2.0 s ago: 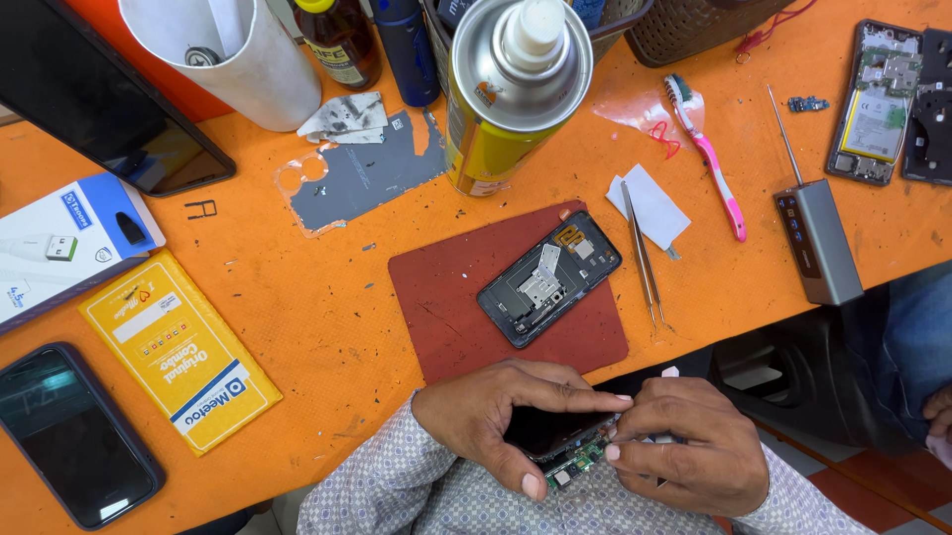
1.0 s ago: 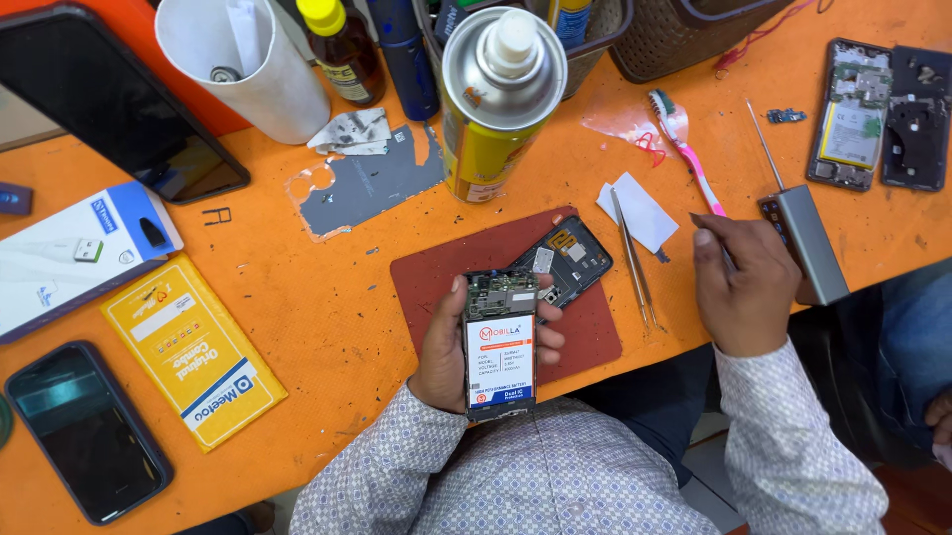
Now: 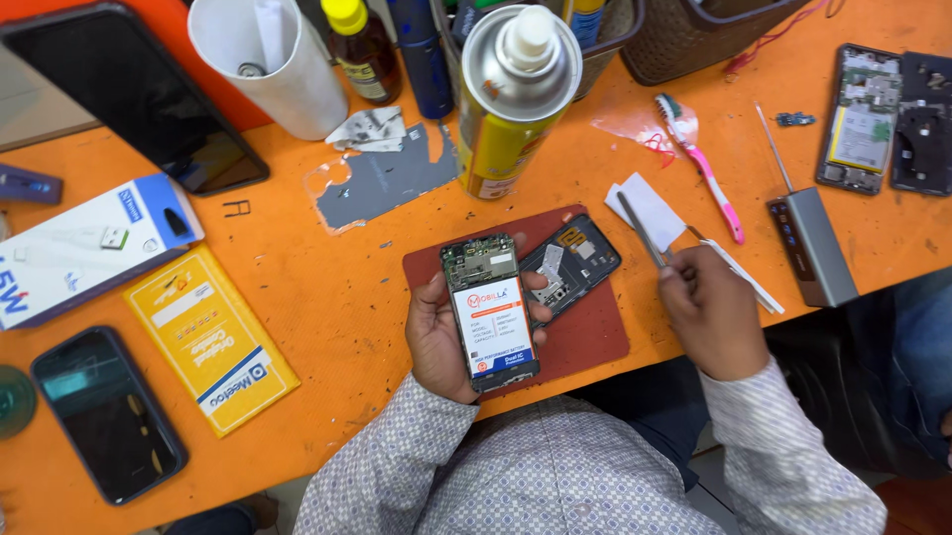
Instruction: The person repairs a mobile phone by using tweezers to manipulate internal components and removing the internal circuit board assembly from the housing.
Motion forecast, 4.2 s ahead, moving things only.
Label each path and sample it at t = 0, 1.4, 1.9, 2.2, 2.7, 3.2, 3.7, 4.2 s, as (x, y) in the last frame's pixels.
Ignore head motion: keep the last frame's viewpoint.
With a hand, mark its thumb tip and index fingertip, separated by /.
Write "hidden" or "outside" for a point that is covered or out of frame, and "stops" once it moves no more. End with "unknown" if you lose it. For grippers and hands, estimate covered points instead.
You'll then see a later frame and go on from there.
opened phone chassis with screen: (489, 315) (525, 315) (543, 303) (535, 287) (540, 290) (550, 300) stops
white and blue phone battery: (494, 327) (529, 315) (540, 297) (543, 289) (553, 287) (563, 295) (573, 295) (591, 275)
green phone circuit board: (480, 262) (520, 256) (536, 240) (522, 232) (519, 237) (538, 245) stops
long metal tweezers: (644, 235) (628, 405) (596, 447) (603, 434) (629, 441) (643, 453) (653, 453) (679, 386)
left hand: (432, 268)/(515, 239) (475, 269)/(547, 257) (499, 253)/(569, 276) (502, 249)/(557, 245) (514, 256)/(578, 263) (516, 263)/(590, 276) (528, 268)/(577, 245) (542, 277)/(584, 271)
right hand: (666, 272)/(674, 272) (570, 411)/(567, 389) (561, 407)/(583, 411) (573, 399)/(589, 397) (583, 389)/(603, 394) (584, 381)/(604, 386) (591, 381)/(617, 389) (636, 354)/(667, 349)

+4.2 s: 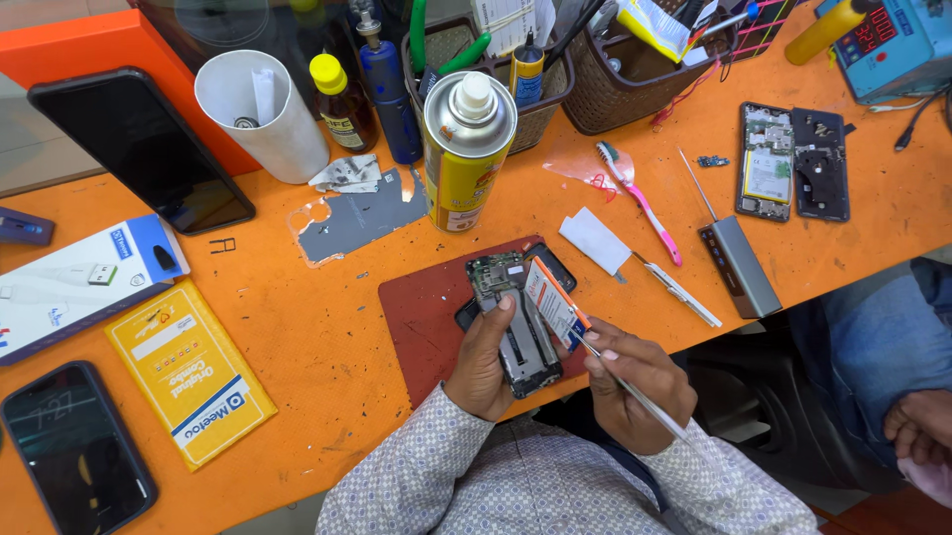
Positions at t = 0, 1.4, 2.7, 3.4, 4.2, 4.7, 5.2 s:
opened phone chassis with screen: (513, 325) (479, 373) (491, 373) (525, 329) (517, 334) stops
white and blue phone battery: (555, 303) (537, 319) (567, 318) stops
green phone circuit board: (498, 273) (477, 325) (491, 383) (526, 328) (518, 332) stops
long metal tweezers: (631, 388) (630, 241) stops
left hand: (505, 297)/(544, 293) (484, 374)/(482, 338) (489, 402)/(484, 336) (502, 336)/(529, 285) (492, 330)/(528, 288) stops
right hand: (592, 362)/(617, 354) (548, 317)/(546, 278) (520, 411)/(517, 396) (582, 346)/(592, 330) (571, 339)/(584, 331) (570, 335)/(578, 325) (568, 340)/(576, 328)

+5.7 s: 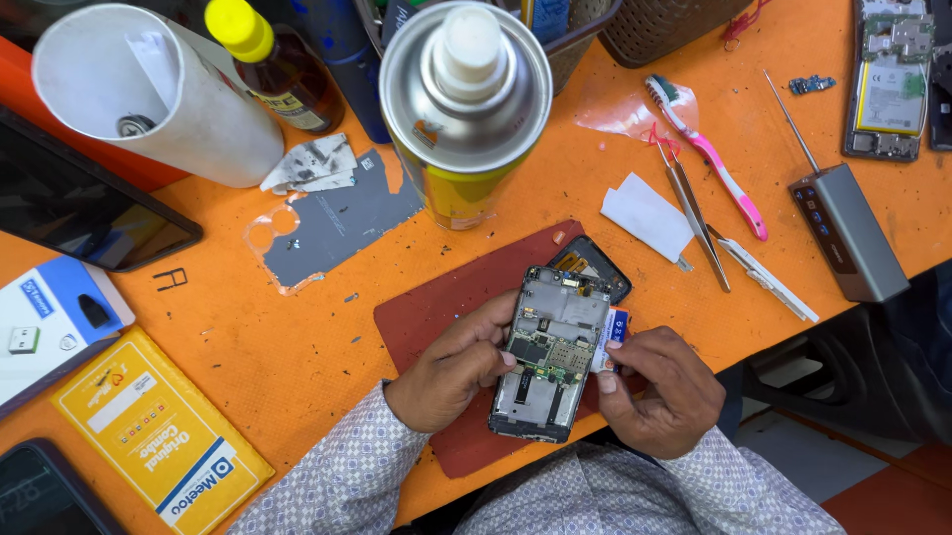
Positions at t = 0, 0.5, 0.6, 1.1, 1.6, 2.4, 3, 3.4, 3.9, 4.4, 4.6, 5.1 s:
left hand: (505, 363)/(555, 295) (504, 358)/(555, 293) (503, 360)/(550, 287) (502, 356)/(541, 280) (499, 358)/(541, 280) (502, 363)/(551, 285) (499, 364)/(545, 286) (498, 360)/(541, 281) (500, 355)/(542, 275) stops
right hand: (605, 365)/(619, 344) (585, 379)/(610, 348) (586, 378)/(610, 346) (590, 381)/(610, 348) (591, 381)/(613, 350) (592, 372)/(611, 348) (592, 373)/(610, 347) (600, 383)/(607, 367) (593, 385)/(600, 369) (593, 380)/(601, 367) (595, 381)/(602, 368) (587, 376)/(598, 366)

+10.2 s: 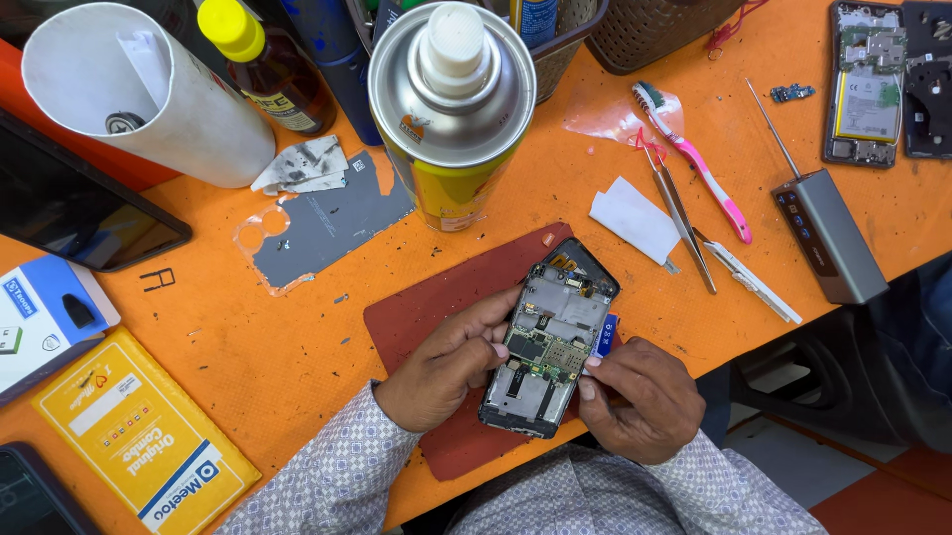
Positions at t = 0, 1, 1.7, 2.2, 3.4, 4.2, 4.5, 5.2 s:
green phone circuit board: (546, 354) (543, 364) (544, 356) (545, 357) (546, 356) (540, 368) (541, 372) (543, 381)
long metal tweezers: (681, 220) (681, 220) (681, 220) (681, 220) (681, 220) (685, 215) (697, 226) (796, 377)
small red thread: (649, 146) (649, 146) (649, 146) (649, 146) (649, 146) (649, 146) (637, 157) (628, 194)
left hand: (495, 353)/(534, 287) (501, 359)/(541, 292) (497, 357)/(539, 290) (494, 356)/(535, 290) (500, 348)/(533, 283) (532, 388)/(551, 351) (526, 392)/(551, 353) (535, 403)/(556, 364)
right hand: (583, 376)/(595, 360) (544, 395)/(554, 346) (575, 392)/(594, 355) (569, 388)/(599, 347) (575, 392)/(613, 350) (692, 283)/(720, 263) (742, 273)/(754, 276) (720, 342)/(725, 330)

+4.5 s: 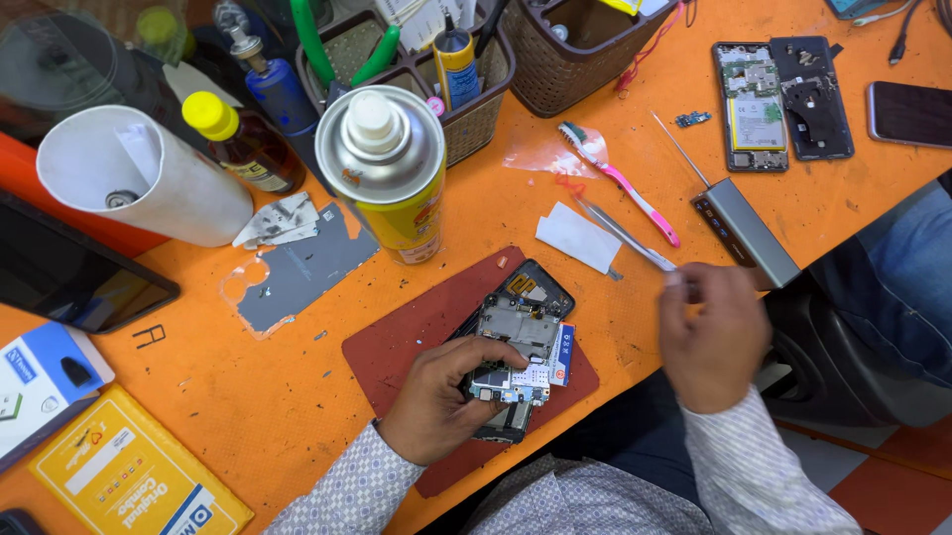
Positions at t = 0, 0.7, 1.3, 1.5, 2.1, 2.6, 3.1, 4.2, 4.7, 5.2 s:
long metal tweezers: (628, 238) (721, 354) (667, 403) (662, 401) (655, 388) (669, 355) (665, 383) (665, 317) (643, 342) (554, 317)
small red thread: (573, 187) (572, 220) stops
left hand: (500, 403)/(515, 362) (509, 412)/(520, 372) (514, 413)/(522, 371) (517, 413)/(522, 371) (509, 414)/(518, 371) (517, 411)/(524, 369) (517, 411)/(520, 370) (509, 413)/(514, 372) stops
right hand: (672, 273)/(682, 274) (659, 333)/(663, 323) (602, 388)/(612, 367) (599, 388)/(609, 365) (594, 377)/(595, 360) (619, 358)/(608, 349) (612, 384)/(603, 368) (621, 341)/(621, 321) (591, 357)/(593, 337) (552, 356)/(553, 332)

